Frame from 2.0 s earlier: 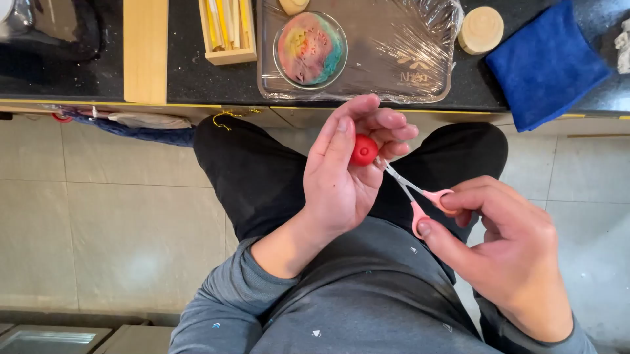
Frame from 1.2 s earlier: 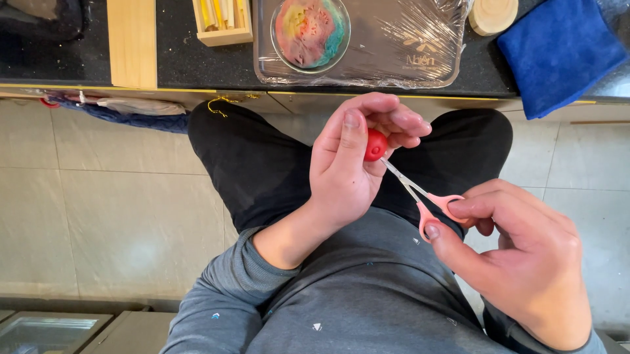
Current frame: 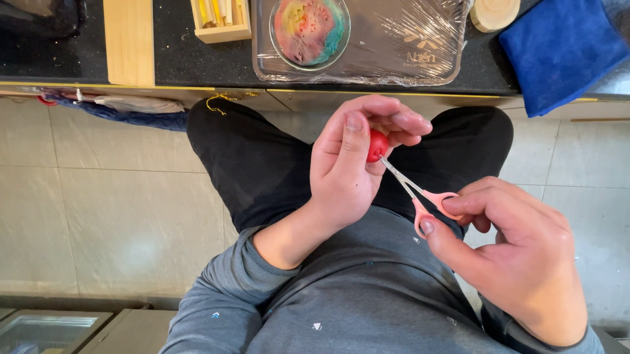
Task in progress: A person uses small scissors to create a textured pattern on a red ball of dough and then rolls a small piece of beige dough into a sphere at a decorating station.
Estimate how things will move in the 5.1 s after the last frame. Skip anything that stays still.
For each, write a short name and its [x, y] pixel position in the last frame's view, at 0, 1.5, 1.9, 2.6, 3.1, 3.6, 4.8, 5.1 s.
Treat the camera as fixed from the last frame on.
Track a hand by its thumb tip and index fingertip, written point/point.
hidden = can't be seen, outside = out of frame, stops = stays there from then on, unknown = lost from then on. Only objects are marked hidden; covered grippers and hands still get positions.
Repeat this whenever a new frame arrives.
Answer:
red dough ball: [376, 146] [375, 144] [373, 143] [374, 143] [373, 141] [373, 141] [379, 130] [379, 118]
small pink-handled scissors: [415, 192] [413, 190] [413, 190] [416, 192] [424, 190] [419, 191] [432, 183] [437, 182]
left hand: [355, 120]/[392, 110] [352, 117]/[390, 107] [352, 117]/[388, 104] [353, 117]/[389, 104] [353, 113]/[390, 103] [353, 112]/[388, 102] [371, 124]/[401, 60] [374, 101]/[398, 63]
right hand: [426, 215]/[448, 213] [428, 212]/[441, 217] [428, 215]/[446, 218] [431, 217]/[450, 217] [440, 213]/[458, 216] [437, 214]/[451, 218] [446, 208]/[467, 207] [451, 208]/[470, 205]

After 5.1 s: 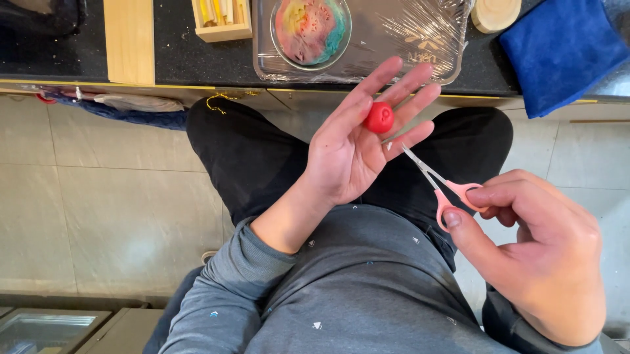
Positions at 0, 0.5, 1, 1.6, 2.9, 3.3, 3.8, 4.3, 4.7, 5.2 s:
red dough ball: [379, 117] [380, 129] [384, 133] [384, 134] [383, 135] [381, 133] [380, 141] [390, 121] [375, 137] [382, 136]
small pink-handled scissors: [437, 182] [427, 178] [426, 178] [425, 179] [426, 179] [432, 178] [433, 179] [447, 173] [433, 178] [428, 181]
left hand: [374, 100]/[399, 63] [375, 103]/[405, 73] [378, 110]/[407, 79] [378, 111]/[407, 82] [374, 111]/[402, 85] [372, 109]/[400, 83] [370, 100]/[411, 82] [383, 108]/[403, 66] [372, 100]/[408, 85] [378, 102]/[413, 88]
right hand: [451, 208]/[470, 205] [443, 204]/[461, 204] [443, 204]/[460, 204] [438, 205]/[457, 206] [440, 205]/[455, 206] [448, 205]/[463, 203] [449, 205]/[466, 202] [462, 199]/[481, 198] [447, 204]/[464, 198] [444, 203]/[460, 203]

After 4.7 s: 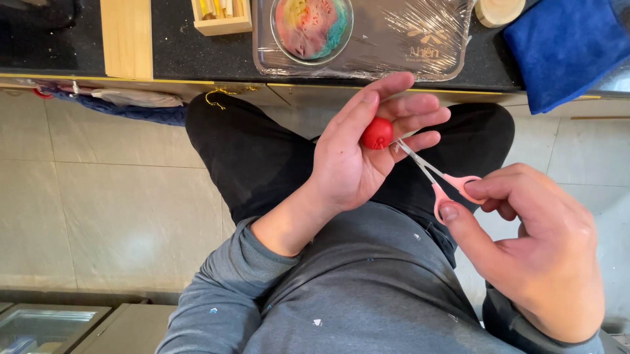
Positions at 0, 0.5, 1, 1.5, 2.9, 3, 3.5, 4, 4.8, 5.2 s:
red dough ball: [377, 133] [384, 132] [385, 133] [385, 134] [379, 128] [383, 127] [380, 116] [379, 122] stops
small pink-handled scissors: [435, 175] [430, 177] [429, 176] [427, 176] [441, 169] [441, 169] [441, 168] [428, 170] [420, 169] [417, 168]
left hand: [374, 95]/[411, 80] [380, 98]/[416, 83] [381, 99]/[417, 84] [379, 100]/[414, 85] [367, 97]/[406, 76] [374, 124]/[407, 65] [367, 91]/[412, 80] [370, 92]/[408, 88] [367, 96]/[402, 92] [361, 90]/[396, 92]
right hand: [450, 201]/[467, 195] [446, 200]/[463, 200] [444, 201]/[462, 198] [440, 201]/[460, 197] [456, 194]/[472, 194] [456, 193]/[472, 193] [458, 192]/[474, 193] [441, 197]/[461, 192] [432, 195]/[450, 191] [427, 197]/[444, 193]

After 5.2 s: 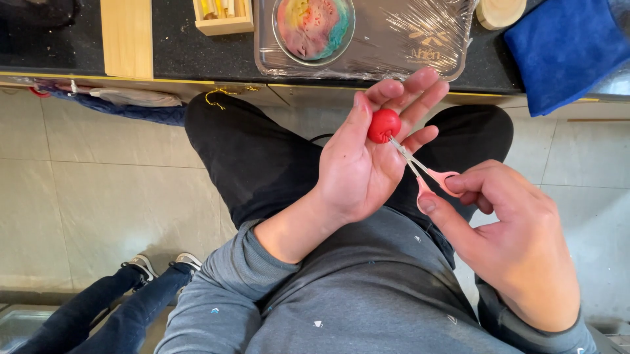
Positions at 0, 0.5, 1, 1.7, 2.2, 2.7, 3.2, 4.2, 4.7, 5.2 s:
red dough ball: [384, 126] [383, 124] [376, 121] [388, 117] [392, 118] [393, 119] [395, 122] [394, 113] [391, 118] [394, 119]
small pink-handled scissors: [419, 170] [421, 169] [433, 169] [441, 168] [433, 166] [429, 165] [427, 167] [441, 166] [434, 167] [432, 166]
left hand: [364, 93]/[399, 94] [361, 93]/[395, 94] [353, 90]/[390, 90] [374, 97]/[421, 81] [379, 101]/[420, 81] [380, 102]/[419, 84] [383, 106]/[419, 89] [387, 106]/[409, 59] [382, 102]/[429, 86] [386, 104]/[429, 88]
right hand: [429, 199]/[446, 195] [437, 195]/[448, 199] [446, 198]/[466, 193] [453, 196]/[473, 195] [446, 193]/[464, 190] [443, 191]/[460, 189] [441, 189]/[450, 196] [451, 192]/[475, 193] [447, 196]/[469, 195] [442, 193]/[467, 194]

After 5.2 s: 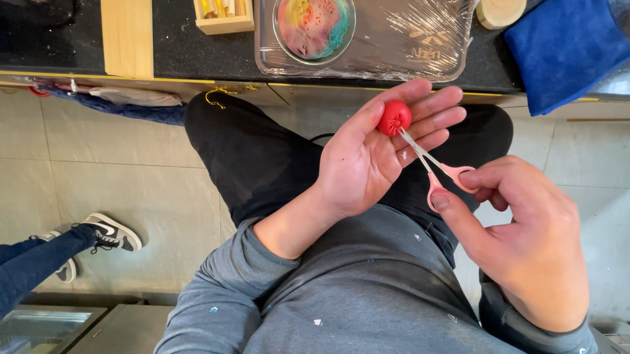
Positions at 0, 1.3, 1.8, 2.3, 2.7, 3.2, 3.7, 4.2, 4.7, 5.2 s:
left hand: [387, 103]/[429, 87] [384, 108]/[428, 72] [386, 99]/[428, 72] [389, 100]/[430, 74] [393, 103]/[436, 83] [396, 106]/[437, 86] [391, 101]/[432, 81] [388, 101]/[431, 83] [389, 100]/[439, 97] [393, 99]/[440, 107]
right hand: [442, 192]/[467, 193] [452, 187]/[477, 186] [450, 189]/[475, 186] [452, 189]/[476, 188] [453, 189]/[477, 191] [452, 193]/[460, 199] [452, 194]/[476, 193] [455, 190]/[479, 190] [454, 194]/[481, 194] [451, 194]/[471, 195]

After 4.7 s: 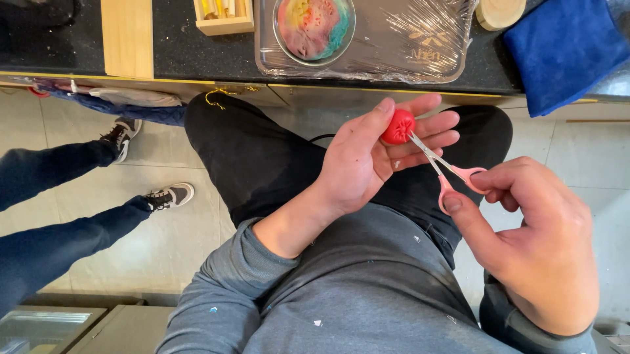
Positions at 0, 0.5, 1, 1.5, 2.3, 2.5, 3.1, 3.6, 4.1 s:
red dough ball: [399, 127] [400, 128] [398, 120] [392, 131] [396, 137] [395, 132] [371, 109] [351, 99] [358, 109]
small pink-handled scissors: [442, 166] [439, 167] [444, 165] [442, 169] [441, 172] [442, 170] [468, 85] [434, 47] [433, 42]
left hand: [389, 101]/[438, 98] [393, 100]/[439, 108] [386, 96]/[429, 91] [384, 95]/[435, 118] [396, 104]/[435, 128] [393, 99]/[434, 116] [361, 87]/[402, 76] [336, 80]/[379, 58] [340, 94]/[383, 61]
right hand: [454, 195]/[481, 195] [451, 195]/[471, 196] [452, 196]/[476, 190] [458, 193]/[476, 193] [461, 189]/[475, 197] [461, 193]/[476, 194] [478, 103]/[485, 114] [437, 52]/[451, 43] [372, 142]/[369, 138]

